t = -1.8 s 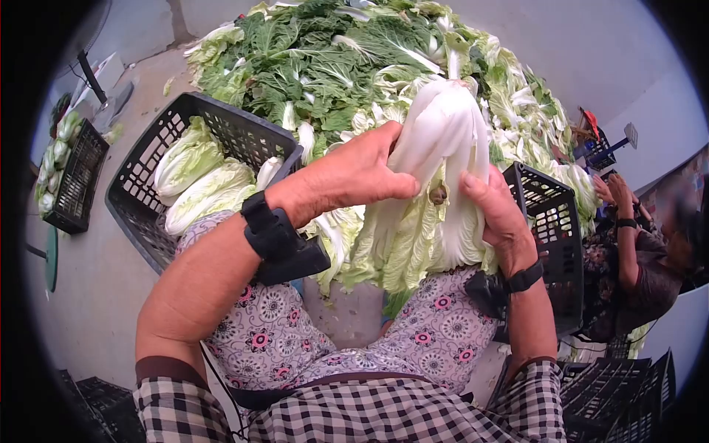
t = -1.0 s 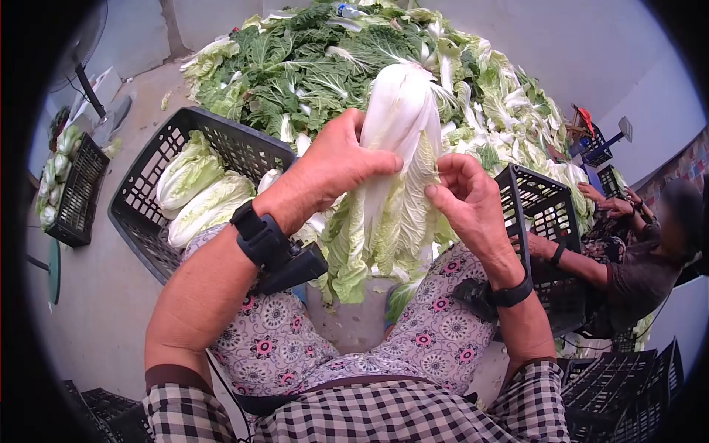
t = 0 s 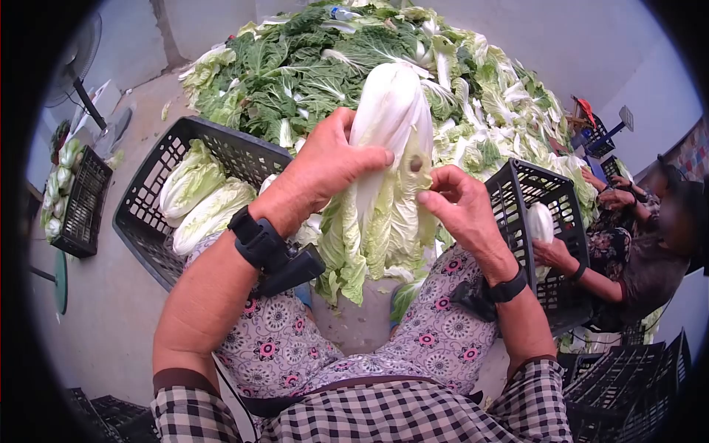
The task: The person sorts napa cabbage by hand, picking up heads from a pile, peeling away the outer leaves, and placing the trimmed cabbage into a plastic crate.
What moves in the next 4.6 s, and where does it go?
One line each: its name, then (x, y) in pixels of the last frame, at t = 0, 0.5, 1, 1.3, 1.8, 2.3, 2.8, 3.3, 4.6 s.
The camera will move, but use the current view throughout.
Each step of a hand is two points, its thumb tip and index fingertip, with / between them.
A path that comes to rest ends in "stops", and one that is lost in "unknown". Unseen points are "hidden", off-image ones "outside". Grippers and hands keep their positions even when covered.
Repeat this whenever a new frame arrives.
napa cabbage with long loose leaves: (383, 166) (372, 161) (369, 171) (364, 179) (348, 128) (368, 146) (364, 174) (332, 132) (360, 124)
cabbage leaf with a snail: (417, 199) (435, 210) (433, 207) (439, 203) (464, 189) (481, 192) (472, 202) (491, 270) hidden
pale cabbage leaf: hidden hidden hidden hidden hidden (423, 205) (424, 218) (395, 151) (429, 155)
left hand: (389, 157)/(373, 124) (379, 151)/(358, 120) (380, 158)/(362, 131) (380, 150)/(358, 131) (331, 133)/(332, 105) (346, 159)/(353, 128) (337, 177)/(347, 150) (309, 141)/(308, 114) (350, 131)/(340, 95)
right hand: (418, 195)/(425, 182) (443, 176)/(437, 171) (436, 186)/(431, 170) (434, 165)/(425, 165) (473, 170)/(464, 167) (491, 178)/(490, 172) (489, 191)/(482, 183) (477, 250)/(475, 245) (434, 174)/(419, 144)

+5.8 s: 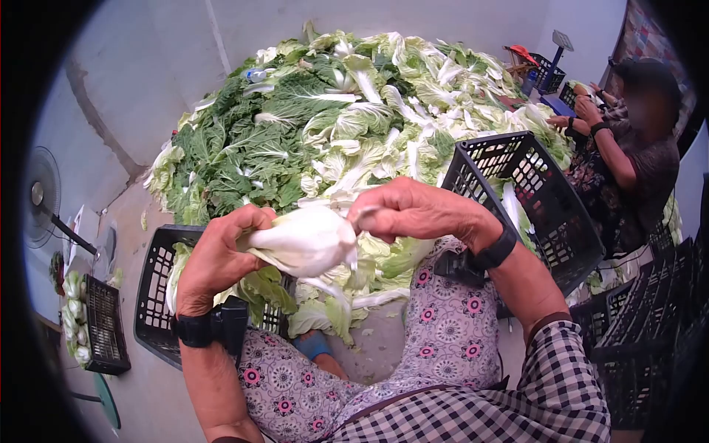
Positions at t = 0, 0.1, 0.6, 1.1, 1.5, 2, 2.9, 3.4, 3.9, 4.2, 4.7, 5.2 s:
napa cabbage with long loose leaves: (297, 246) (296, 236) (283, 200) (334, 202) (548, 143) (560, 212) hidden hidden hidden hidden (578, 121) (578, 121)
pale cabbage leaf: (382, 238) (404, 238) hidden hidden hidden hidden hidden hidden hidden hidden hidden hidden
large ruffled napa cabbage: (179, 277) (179, 277) (179, 277) (179, 277) (179, 277) (179, 277) (179, 277) (179, 277) (183, 278) (189, 280) (187, 270) (172, 241)
left hand: (270, 263)/(266, 233) (271, 257)/(265, 230) (260, 236)/(246, 182) (294, 235)/(267, 166) (306, 244)/(302, 207) (314, 244)/(308, 213) (291, 240)/(288, 207) (162, 288)/(164, 285) (168, 306)/(175, 313) (184, 321)/(174, 311) (164, 287)/(166, 289) (102, 243)/(104, 228)
right hand: (360, 219)/(352, 231) (366, 196)/(363, 212) (371, 232)/(374, 137) (314, 246)/(305, 184) (550, 154)/(552, 135) (564, 218)/(573, 198) (503, 212)/(498, 194) (409, 265)/(407, 240) (385, 248)/(394, 231) (390, 238)/(392, 224) (413, 247)/(405, 226) (418, 264)/(413, 199)

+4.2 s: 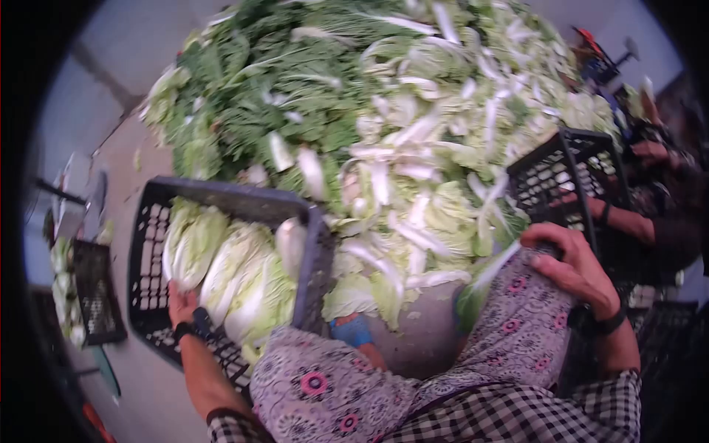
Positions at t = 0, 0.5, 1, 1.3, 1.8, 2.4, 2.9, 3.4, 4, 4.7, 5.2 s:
large ruffled napa cabbage: (193, 244) (186, 235) (159, 224) (472, 325) (453, 236) (519, 222) (653, 232) (626, 260) stops
left hand: (187, 291)/(175, 279) (162, 263)/(164, 261) (54, 288)/(55, 243) unknown
right hand: (538, 263)/(532, 237) (557, 278)/(548, 247) (568, 308)/(590, 234) (570, 424)/(624, 314) (582, 357)/(575, 185) (632, 337)/(643, 231) (649, 231)/(657, 216) (631, 211)/(634, 203) (654, 275)/(650, 257) (565, 335)/(566, 300) (542, 349)/(543, 299)

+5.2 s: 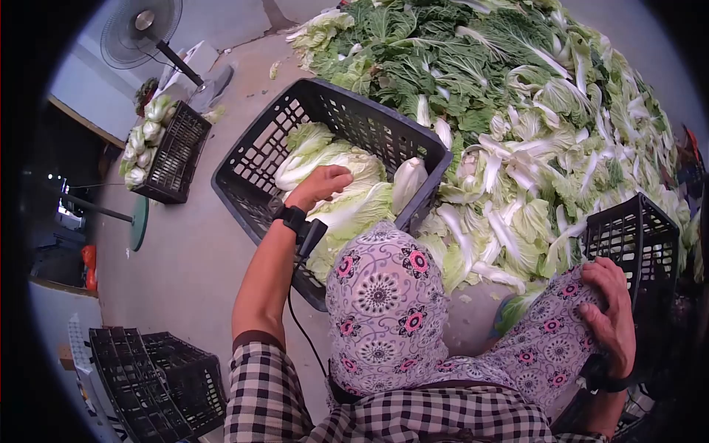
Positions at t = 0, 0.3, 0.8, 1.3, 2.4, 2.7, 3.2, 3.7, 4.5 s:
small napa cabbage: (408, 183) (412, 176) (397, 134) (671, 342) (673, 323) (673, 323) hidden hidden hidden
pale napa cabbage: (323, 260) hidden hidden hidden hidden hidden hidden (329, 232) (651, 294)
left hand: (353, 180)/(349, 176) (418, 190)/(407, 161) (369, 120)/(361, 107) (651, 363)/(666, 230) (606, 251)/(590, 202) (553, 194)/(544, 149) (330, 265)/(334, 254) (316, 219)/(324, 212) (596, 339)/(645, 289)
right hand: (581, 314)/(591, 278) (580, 310)/(590, 278) (587, 316)/(597, 282) (605, 349)/(664, 248) (665, 296)/(673, 278) (604, 323)/(619, 286) (597, 327)/(610, 291) (597, 322)/(607, 283) (668, 273)/(645, 219)

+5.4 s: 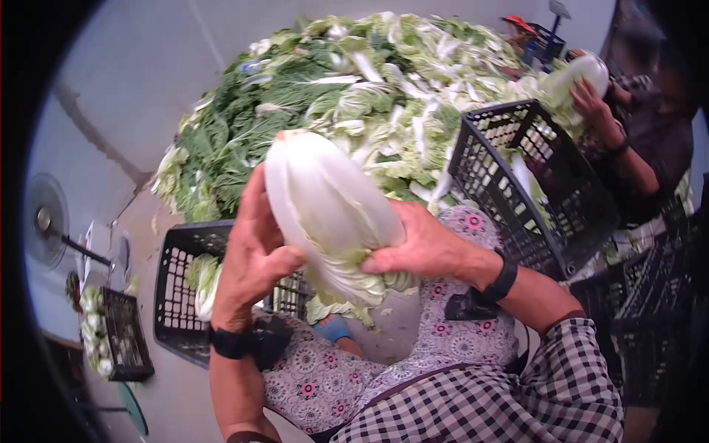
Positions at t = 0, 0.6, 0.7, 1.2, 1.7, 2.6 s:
pale napa cabbage: (332, 216) (557, 135) (543, 160) (534, 175) hidden hidden
left hand: (313, 255)/(275, 158) (318, 248)/(314, 211) (316, 250)/(311, 214) (313, 245)/(308, 213) (185, 281)/(185, 280) (217, 314)/(218, 326)
right hand: (363, 269)/(346, 217) (550, 142)/(571, 118) (547, 142)/(571, 122) (479, 196)/(470, 178) (430, 247)/(421, 217) (396, 224)/(408, 202)

